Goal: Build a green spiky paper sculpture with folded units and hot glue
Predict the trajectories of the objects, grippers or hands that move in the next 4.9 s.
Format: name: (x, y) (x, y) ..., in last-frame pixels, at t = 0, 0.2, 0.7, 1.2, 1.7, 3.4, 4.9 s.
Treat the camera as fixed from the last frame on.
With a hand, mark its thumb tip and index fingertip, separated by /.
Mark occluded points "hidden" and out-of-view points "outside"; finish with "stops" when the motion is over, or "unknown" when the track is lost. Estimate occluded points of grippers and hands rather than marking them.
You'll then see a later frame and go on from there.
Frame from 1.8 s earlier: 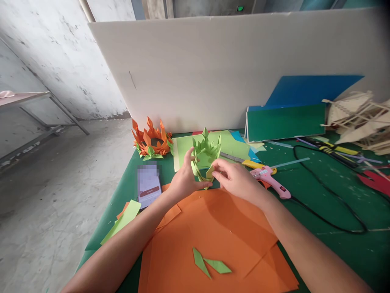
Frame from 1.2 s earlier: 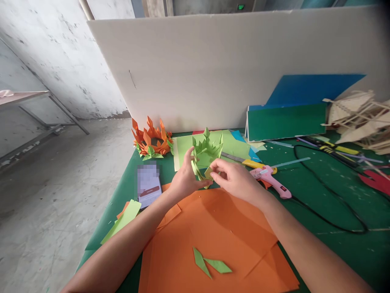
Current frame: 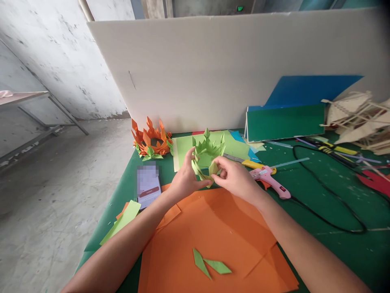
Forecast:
pink hot glue gun: (267, 178) (267, 178) (267, 178) (267, 178) (267, 178) hidden (246, 181)
folded green paper diamond: (218, 267) (218, 267) (218, 267) (218, 267) (218, 267) (219, 219) (219, 200)
left hand: (211, 183)/(194, 148) (208, 180)/(194, 149) (202, 177)/(193, 150) (199, 173)/(193, 150) (196, 174)/(193, 152) (227, 216)/(222, 216) (218, 192)/(213, 191)

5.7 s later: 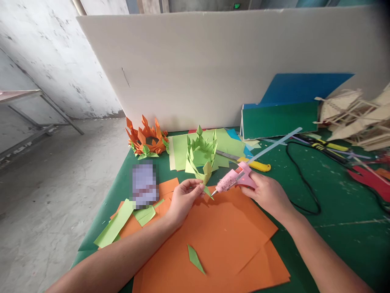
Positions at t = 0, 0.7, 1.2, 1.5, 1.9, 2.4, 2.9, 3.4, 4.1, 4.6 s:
green spiky paper crown: (201, 155) (201, 155) (201, 155) (201, 155) (201, 155) (203, 158) stops
pink hot glue gun: (238, 177) (251, 172) (255, 173) (259, 175) stops
folded green paper diamond: (208, 192) (206, 192) (205, 188) (204, 183) (204, 174) (220, 167) (232, 145) (214, 165) (210, 179) (209, 179)
left hand: (205, 184)/(202, 185) (203, 185)/(202, 183) (204, 186)/(200, 187) (200, 184)/(200, 183) (191, 179)/(189, 177) (193, 171)/(195, 176) (201, 180)/(202, 180) stops
right hand: (241, 183)/(243, 180) (249, 178)/(258, 175) (238, 176)/(234, 176) (205, 182)/(204, 184) (205, 173)/(208, 175) (221, 161)/(221, 163) (243, 141)/(242, 143) (221, 160)/(219, 162) (218, 170)/(217, 177) (216, 172)/(215, 179)

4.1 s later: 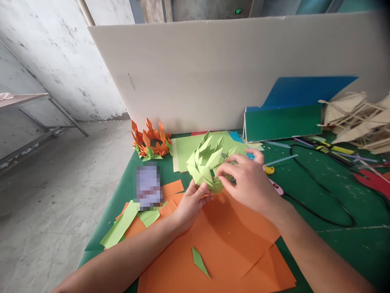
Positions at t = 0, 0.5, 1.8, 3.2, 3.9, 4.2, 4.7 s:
left hand: (206, 183)/(209, 182) (206, 184)/(208, 183) (204, 183)/(201, 187) (208, 186)/(205, 193) (209, 187)/(205, 196) (208, 187)/(207, 193) (207, 183)/(205, 188)
right hand: (224, 173)/(222, 180) (222, 174)/(221, 181) (221, 178)/(214, 182) (220, 178)/(212, 175) (222, 183)/(210, 180) (221, 183)/(210, 181) (221, 181)/(208, 173)

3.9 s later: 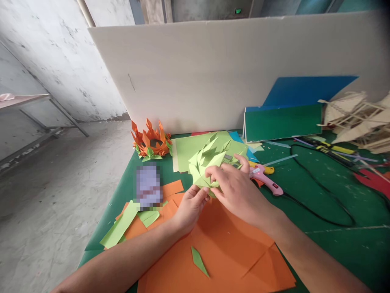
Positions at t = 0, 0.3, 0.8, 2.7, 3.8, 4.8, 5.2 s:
green spiky paper crown: (210, 165) (210, 165) (213, 163) (208, 154) stops
pink hot glue gun: (263, 177) (263, 177) (263, 177) (257, 167) (253, 160) (249, 162) (237, 172)
folded green paper diamond: (199, 260) (199, 260) (199, 260) hidden (215, 192) (212, 193) (210, 191)
left hand: (208, 187)/(204, 196) (207, 187)/(206, 193) (206, 183)/(204, 188) (220, 231)/(231, 234) (210, 189)/(209, 186) (211, 189)/(208, 185) (207, 184)/(206, 181)
right hand: (221, 183)/(208, 180) (220, 183)/(209, 181) (219, 181)/(207, 173) (262, 169)/(264, 174) (256, 163)/(256, 172) (248, 172)/(248, 168) (236, 183)/(237, 168)

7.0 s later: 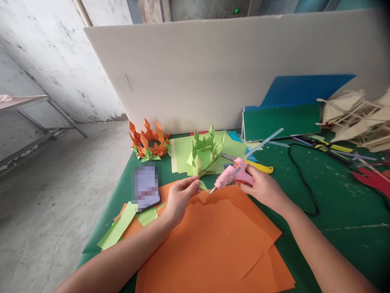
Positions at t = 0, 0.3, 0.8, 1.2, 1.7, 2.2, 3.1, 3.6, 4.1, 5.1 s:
green spiky paper crown: (205, 154) (205, 154) (205, 154) (205, 154) (205, 154) (205, 154) (214, 167) (212, 173) (209, 171) (208, 170)
pink hot glue gun: (235, 173) (243, 169) (253, 173) (258, 182) stops
folded green paper diamond: (203, 186) (204, 186) (206, 188) (210, 194) (211, 195) (211, 167) (230, 161) (214, 172) (208, 173) (202, 180)
left hand: (199, 181)/(198, 177) (199, 181)/(199, 177) (203, 184)/(202, 177) (209, 188)/(201, 185) (209, 189)/(201, 184) (203, 182)/(204, 183) (193, 176)/(192, 178) (198, 181)/(197, 174) (199, 184)/(197, 176) (197, 183)/(191, 179)
right hand: (240, 183)/(234, 167) (241, 179)/(247, 173) (254, 175)/(258, 181) (223, 181)/(223, 182) (210, 184)/(210, 185) (214, 165)/(216, 167) (232, 149)/(231, 152) (222, 161)/(222, 169) (218, 162)/(212, 168) (212, 167)/(209, 173)

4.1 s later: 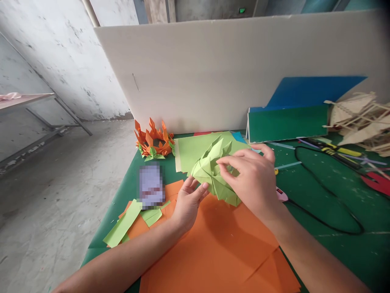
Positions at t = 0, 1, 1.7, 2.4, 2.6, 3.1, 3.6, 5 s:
green spiky paper crown: (217, 171) (216, 170) (214, 171) (213, 166) (212, 165) (211, 163) (205, 158) (201, 148)
pink hot glue gun: (280, 193) (280, 193) (280, 193) (280, 193) (280, 193) (280, 193) (280, 193) (287, 147)
folded green paper diamond: (217, 173) (211, 179) (209, 180) hidden hidden hidden hidden hidden
left hand: (208, 184)/(204, 175) (205, 182)/(199, 178) (205, 181)/(202, 171) (206, 181)/(203, 169) (205, 181)/(202, 169) (205, 184)/(203, 171) (199, 178)/(193, 169) (195, 168)/(193, 157)
right hand: (227, 161)/(221, 168) (221, 166)/(218, 172) (217, 170)/(213, 176) (211, 176)/(209, 168) (218, 176)/(208, 172) (222, 177)/(212, 175) (227, 175)/(216, 172) (295, 158)/(300, 154)

